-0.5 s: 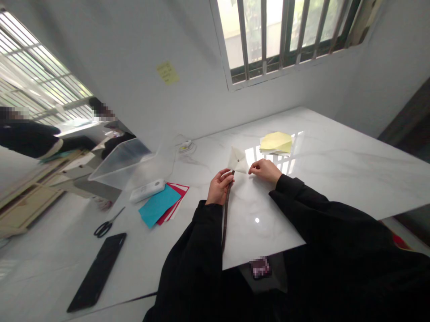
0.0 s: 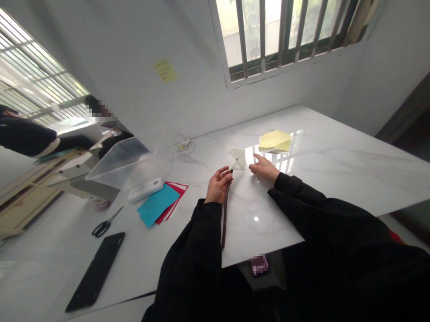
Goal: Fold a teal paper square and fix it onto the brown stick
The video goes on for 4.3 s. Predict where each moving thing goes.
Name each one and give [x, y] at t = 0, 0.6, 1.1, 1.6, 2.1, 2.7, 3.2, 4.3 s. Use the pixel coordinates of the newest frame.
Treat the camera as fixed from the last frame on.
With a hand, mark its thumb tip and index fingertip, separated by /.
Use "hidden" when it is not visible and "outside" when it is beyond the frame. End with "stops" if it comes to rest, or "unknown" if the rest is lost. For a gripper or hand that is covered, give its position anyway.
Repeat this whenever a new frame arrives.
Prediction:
right hand: [251, 168]/[250, 158] [247, 168]/[246, 163] [248, 168]/[248, 164] [248, 169]/[245, 172] [250, 169]/[247, 172] [252, 168]/[248, 164] [252, 168]/[250, 155] [252, 166]/[250, 157]

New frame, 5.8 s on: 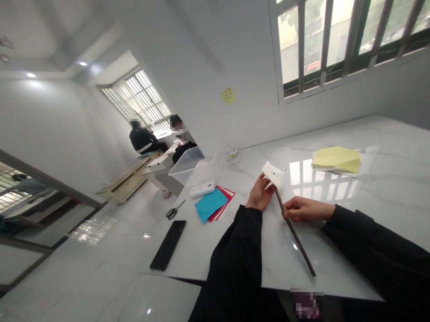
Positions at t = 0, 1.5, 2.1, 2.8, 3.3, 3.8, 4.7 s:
cream folded paper: [273, 174] [276, 181] [281, 180] [281, 179] [284, 182] stops
small metal thumbtack: [273, 174] [275, 178] [280, 177] [282, 179] [282, 179] [284, 182] [286, 183]
left hand: [269, 177]/[268, 173] [274, 177]/[277, 178] [276, 178]/[275, 176] [283, 180]/[282, 179] stops
right hand: [281, 217]/[290, 219] [282, 185]/[286, 194] [286, 182]/[283, 183] [288, 179]/[288, 184] [290, 180]/[292, 169] [287, 184]/[286, 182] [289, 182]/[287, 181]

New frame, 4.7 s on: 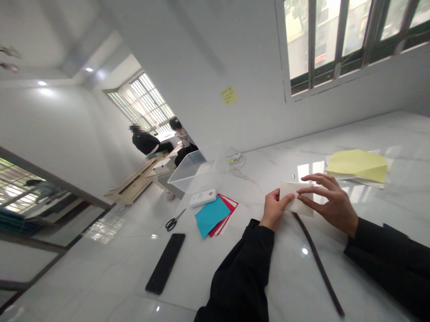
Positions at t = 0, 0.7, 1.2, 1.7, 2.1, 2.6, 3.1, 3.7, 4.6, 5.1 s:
cream folded paper: [296, 195] [278, 189] [274, 186] [271, 184] [271, 183] [289, 186] [293, 183] [295, 191] [305, 189] [297, 185]
small metal thumbtack: [298, 196] hidden hidden hidden [326, 173] hidden hidden hidden hidden hidden
left hand: [296, 194]/[294, 190] [276, 185]/[273, 183] [280, 190]/[269, 182] [269, 184]/[265, 182] [273, 186]/[266, 183] [288, 187]/[278, 177] [287, 187]/[287, 187] [282, 185]/[281, 187] [283, 188]/[277, 177] [280, 185]/[280, 181]
right hand: [301, 195]/[299, 193] [335, 165]/[334, 167] [324, 191]/[325, 191] [334, 188]/[335, 186] [335, 177]/[329, 178] [296, 191]/[296, 184] [302, 186]/[303, 185] [301, 189]/[308, 172] [314, 177]/[312, 179] [304, 183]/[304, 182]

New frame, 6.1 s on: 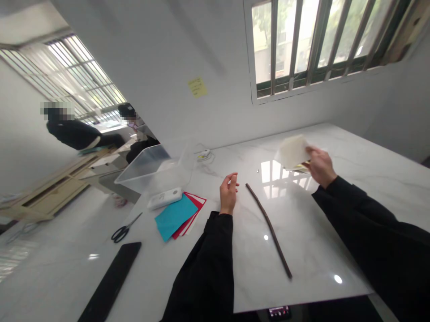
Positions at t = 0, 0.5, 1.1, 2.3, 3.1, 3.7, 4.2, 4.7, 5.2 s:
cream folded paper: [293, 152] [301, 156] [306, 159] stops
teal paper square: [175, 216] [175, 216] [175, 216] [172, 214] [171, 211] [167, 200] [252, 179] [256, 180] [254, 187]
left hand: [236, 175]/[238, 174] [239, 177]/[243, 178] [242, 186]/[246, 184] [174, 228]/[173, 218] [171, 220]/[169, 221] [166, 202]/[160, 206] [235, 176]/[232, 182] [247, 184]/[238, 179] [247, 186]/[241, 188]
right hand: [305, 150]/[300, 146] [292, 167]/[290, 160] [265, 180]/[262, 173] [254, 188]/[251, 191] [255, 192]/[252, 194] [254, 190]/[251, 193] [270, 170]/[259, 178] [272, 170]/[258, 182] [262, 189]/[255, 187]

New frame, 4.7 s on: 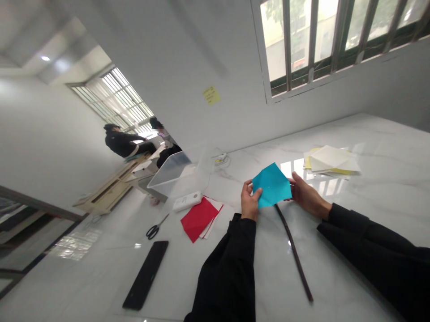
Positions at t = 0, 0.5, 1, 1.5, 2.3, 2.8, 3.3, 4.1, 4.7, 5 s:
teal paper square: [271, 185] [271, 192] [273, 191] [277, 191] [275, 194] [276, 195] [276, 192] [275, 195] [277, 197] [276, 198]
left hand: [264, 188]/[254, 182] [263, 189]/[257, 191] [262, 184]/[262, 187] [272, 190]/[271, 185] [275, 194]/[270, 188] [278, 195]/[272, 188] [272, 189]/[270, 185] [276, 192]/[271, 187] [277, 194]/[273, 188] [279, 196]/[274, 189]
right hand: [290, 172]/[276, 185] [279, 194]/[272, 190] [277, 188]/[275, 190] [286, 177]/[274, 185] [282, 183]/[279, 186] [276, 190]/[275, 192] [277, 189]/[276, 193] [275, 194]/[273, 194] [276, 192]/[276, 196] [281, 184]/[283, 192]

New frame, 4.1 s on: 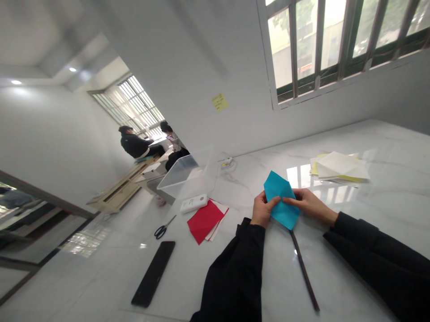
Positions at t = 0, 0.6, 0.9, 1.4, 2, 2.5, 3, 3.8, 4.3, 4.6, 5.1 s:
right hand: [282, 199]/[280, 199] [282, 197]/[283, 201] [287, 189]/[290, 197] [288, 188]/[289, 195] [283, 196]/[286, 204] [282, 197]/[284, 202] [283, 199]/[282, 204] [283, 198]/[282, 202] [283, 198]/[285, 204] [284, 194]/[286, 199] [287, 192]/[286, 194]

